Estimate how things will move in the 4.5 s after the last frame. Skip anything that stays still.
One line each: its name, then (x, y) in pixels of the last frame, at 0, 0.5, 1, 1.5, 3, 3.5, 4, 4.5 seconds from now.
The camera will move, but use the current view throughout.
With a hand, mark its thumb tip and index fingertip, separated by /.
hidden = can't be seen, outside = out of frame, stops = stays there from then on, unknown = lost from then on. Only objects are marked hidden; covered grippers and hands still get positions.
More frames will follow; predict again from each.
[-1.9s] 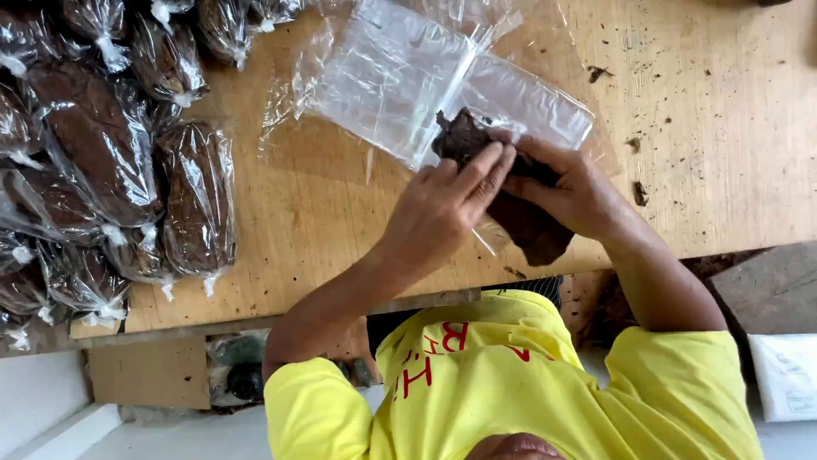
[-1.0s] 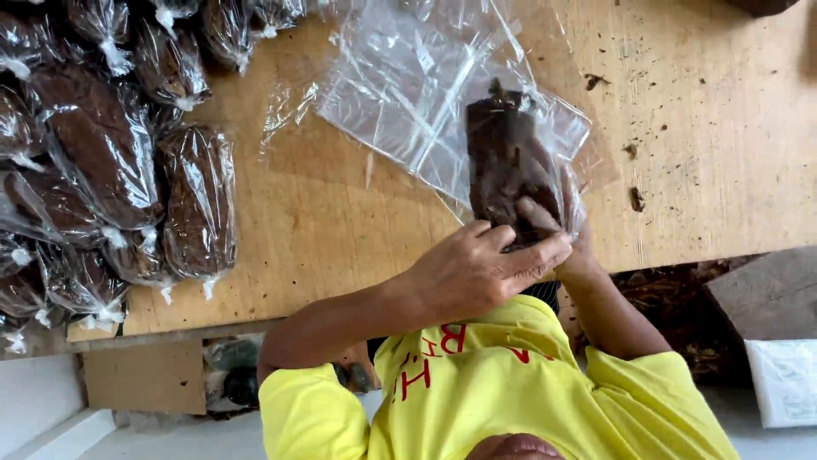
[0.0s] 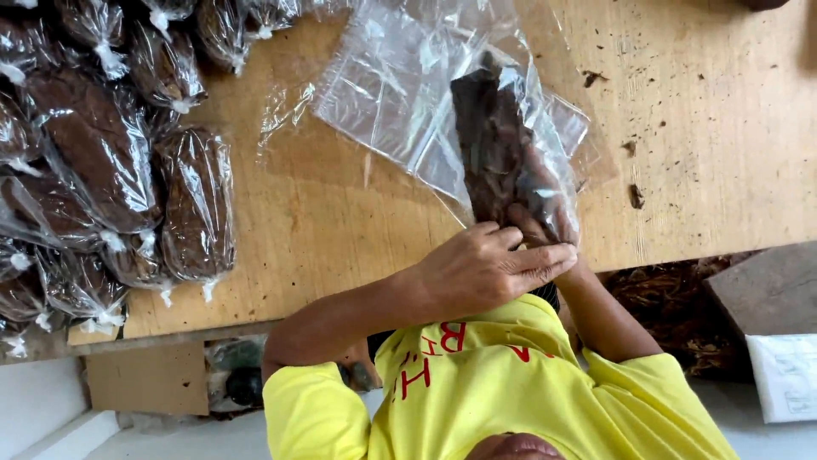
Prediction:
dark brown tobacco roll: (495, 151) (506, 155) (499, 159) (460, 193) (467, 214) (473, 214) (473, 217) (462, 209)
clear plastic bag: (508, 141) (523, 166) (524, 185) (482, 210) (490, 230) (500, 233) (497, 233) (486, 223)
left hand: (541, 270)/(564, 257) (552, 305)/(568, 303) (429, 169)/(357, 126) (436, 165)/(416, 102) (454, 216)/(442, 151) (465, 215)/(449, 159) (452, 193)/(447, 175) (440, 180)/(425, 151)
right hand: (493, 192)/(514, 139) (513, 195)/(524, 162) (524, 209)/(533, 161) (492, 223)/(487, 186) (488, 226)/(485, 211) (491, 231)/(488, 211) (495, 235)/(491, 209) (492, 224)/(478, 202)

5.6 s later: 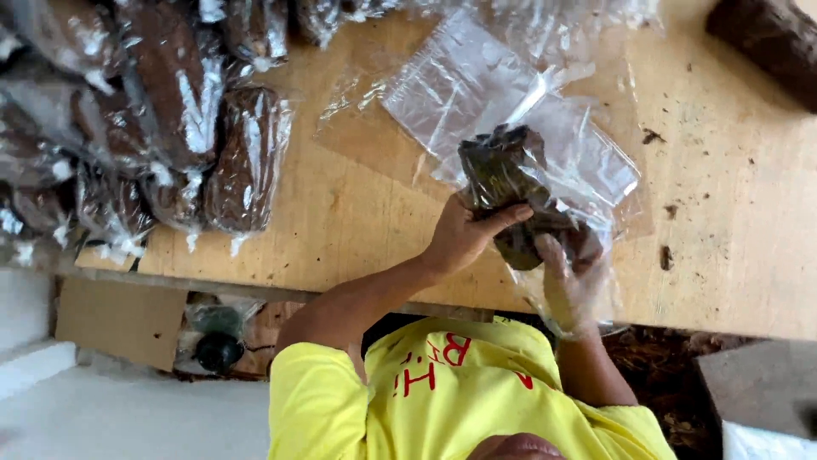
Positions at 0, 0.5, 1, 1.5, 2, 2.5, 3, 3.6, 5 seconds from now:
dark brown tobacco roll: (513, 194) (501, 170) (498, 169) (453, 128) (534, 235) (520, 232) (429, 129) (461, 175) outside
clear plastic bag: (536, 217) (530, 194) (530, 190) (507, 168) (557, 233) (522, 236) (474, 171) (461, 175) outside
left hand: (527, 217)/(526, 195) (525, 213)/(525, 202) (526, 209)/(519, 167) (491, 170)/(474, 128) (563, 286)/(561, 242) (553, 280)/(535, 233) (491, 146)/(475, 115) (437, 126)/(410, 89) (370, 92)/(392, 89)
right hand: (530, 227)/(537, 220) (536, 216)/(565, 201) (551, 236)/(586, 209) (583, 255)/(658, 191) (520, 295)/(602, 232) (506, 305)/(563, 244) (605, 240)/(594, 213) (492, 253)/(505, 200) outside

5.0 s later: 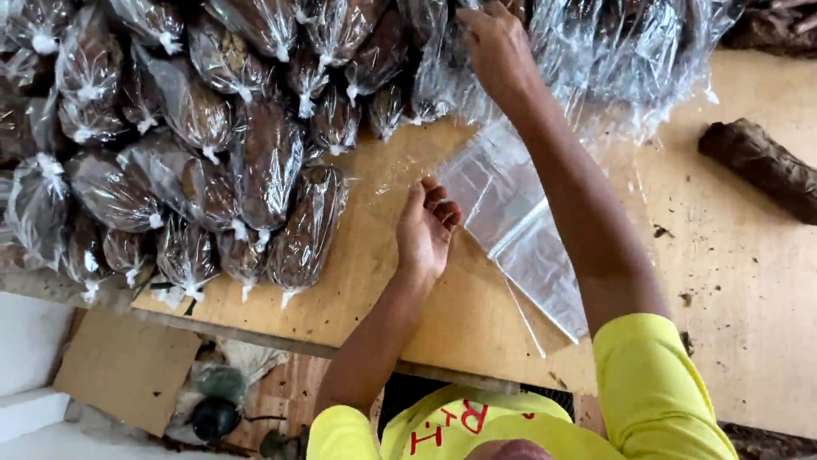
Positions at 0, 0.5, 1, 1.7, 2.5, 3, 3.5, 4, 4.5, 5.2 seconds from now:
dark brown tobacco roll: (763, 166) (763, 166) (763, 166) (763, 166) (763, 166) (763, 166) (756, 164) (625, 248) (586, 262) (657, 271)
left hand: (416, 184)/(434, 184) (532, 256)/(533, 216) (525, 267)/(521, 215) (542, 272)/(542, 230) (536, 260)/(551, 217) (565, 271)/(571, 236) (565, 279)/(576, 240) (618, 293)/(617, 241) (573, 261)/(573, 229) (556, 243)/(547, 243)
right hand: (468, 33)/(459, 12) (560, 284)/(559, 241) (568, 295)/(584, 271) (591, 270)/(625, 232) (582, 289)/(599, 259) (639, 258)/(644, 254) (732, 170)/(774, 154) (625, 267)/(665, 231) (594, 299)/(617, 245) (652, 289)/(647, 269)

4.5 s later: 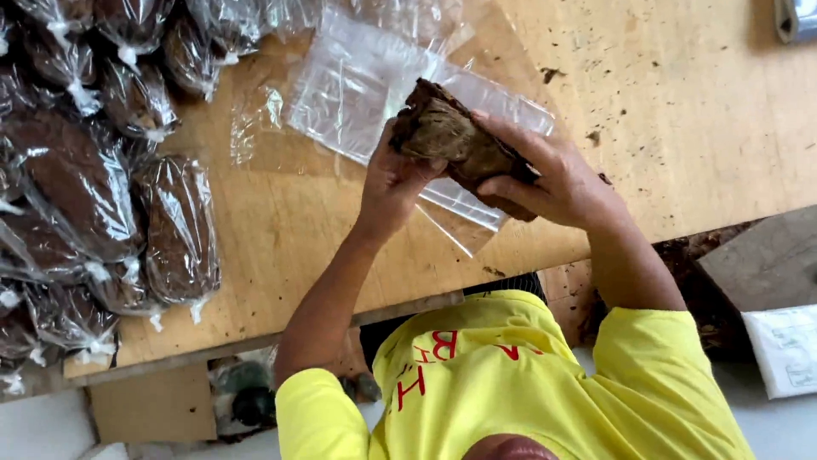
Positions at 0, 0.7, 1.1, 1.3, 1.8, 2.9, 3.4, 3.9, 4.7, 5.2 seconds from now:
dark brown tobacco roll: (465, 148) (524, 111) (468, 134) (463, 135) (456, 133) (463, 135) (499, 129) (416, 193) (405, 220) (396, 220)
clear plastic bag: hidden (356, 110) (356, 120) (354, 119) (353, 119) (382, 115) (370, 102) (372, 114) (369, 117) (414, 137)
left hand: (443, 156)/(427, 120) (435, 137)/(427, 141) (448, 163)/(448, 160) (463, 170)/(458, 168) (433, 153)/(441, 131) (417, 145)/(408, 140) (398, 149)/(414, 123) (422, 167)/(445, 124) (415, 174)/(432, 140) (459, 229)/(491, 200)
right hand: (481, 187)/(479, 118) (541, 149)/(527, 129) (480, 167)/(469, 148) (468, 158)/(463, 152) (451, 160)/(455, 152) (462, 165)/(481, 169) (519, 175)/(529, 157) (476, 225)/(461, 216) (470, 227)/(452, 215) (465, 232)/(440, 217)

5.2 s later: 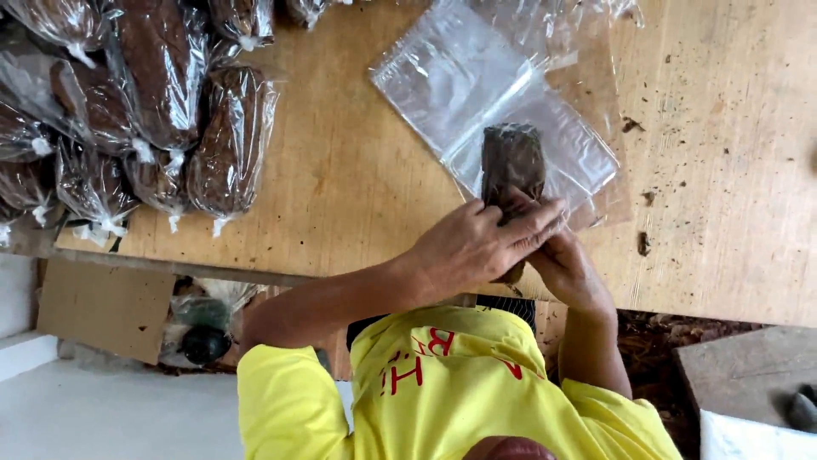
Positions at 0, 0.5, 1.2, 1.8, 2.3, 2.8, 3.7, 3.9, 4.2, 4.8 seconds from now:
dark brown tobacco roll: (513, 194) (536, 198) (499, 202) (523, 186) (553, 192) (497, 208) (470, 165) (475, 160) (429, 98) (430, 113)
clear plastic bag: (504, 134) (529, 141) (509, 201) (545, 223) (563, 221) (519, 230) (512, 196) (515, 188) (487, 139) (473, 136)
left hand: (515, 234)/(558, 217) (515, 240)/(567, 226) (498, 306)/(565, 312) (530, 257)/(540, 238) (477, 159)/(449, 111) (483, 189)/(482, 139) (512, 201)/(506, 175) (509, 187)/(500, 157) (468, 114)/(451, 84) (473, 142)/(464, 111)
right hand: (513, 241)/(495, 218) (554, 232)/(548, 199) (510, 238)/(512, 210) (532, 220)/(550, 179) (541, 223)/(572, 160) (496, 229)/(510, 187) (514, 219)/(534, 170) (525, 232)/(540, 219) (561, 219)/(621, 142) (460, 185)/(481, 103)

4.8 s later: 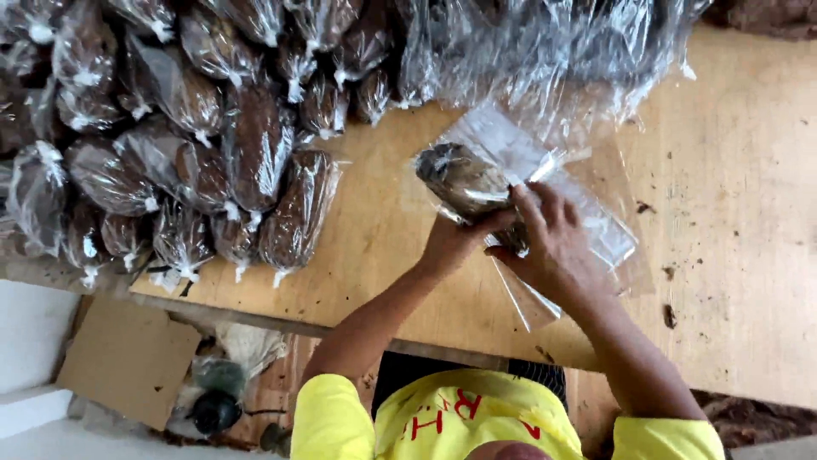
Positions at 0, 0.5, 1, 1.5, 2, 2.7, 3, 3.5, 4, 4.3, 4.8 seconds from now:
dark brown tobacco roll: (475, 192) (428, 167) (460, 187) (473, 188) (463, 197) outside hidden hidden hidden hidden hidden
clear plastic bag: (511, 211) (465, 199) (484, 213) (486, 200) (468, 203) outside hidden hidden hidden hidden hidden
left hand: (512, 215)/(503, 191) (446, 152)/(443, 147) (475, 178)/(474, 170) (460, 167)/(467, 165) (415, 151)/(417, 162) (418, 159)/(436, 157) (428, 159)/(444, 159) (482, 188)/(477, 160) (492, 199)/(489, 166) (536, 200)/(535, 147) (573, 188)/(572, 142)
right hand: (497, 252)/(519, 185) (521, 241)/(483, 222) (480, 271)/(493, 200) (509, 240)/(500, 213) (496, 249)/(473, 248) outside outside (615, 201)/(623, 179) (567, 240)/(622, 191) (569, 239)/(590, 232) (580, 264)/(599, 268)

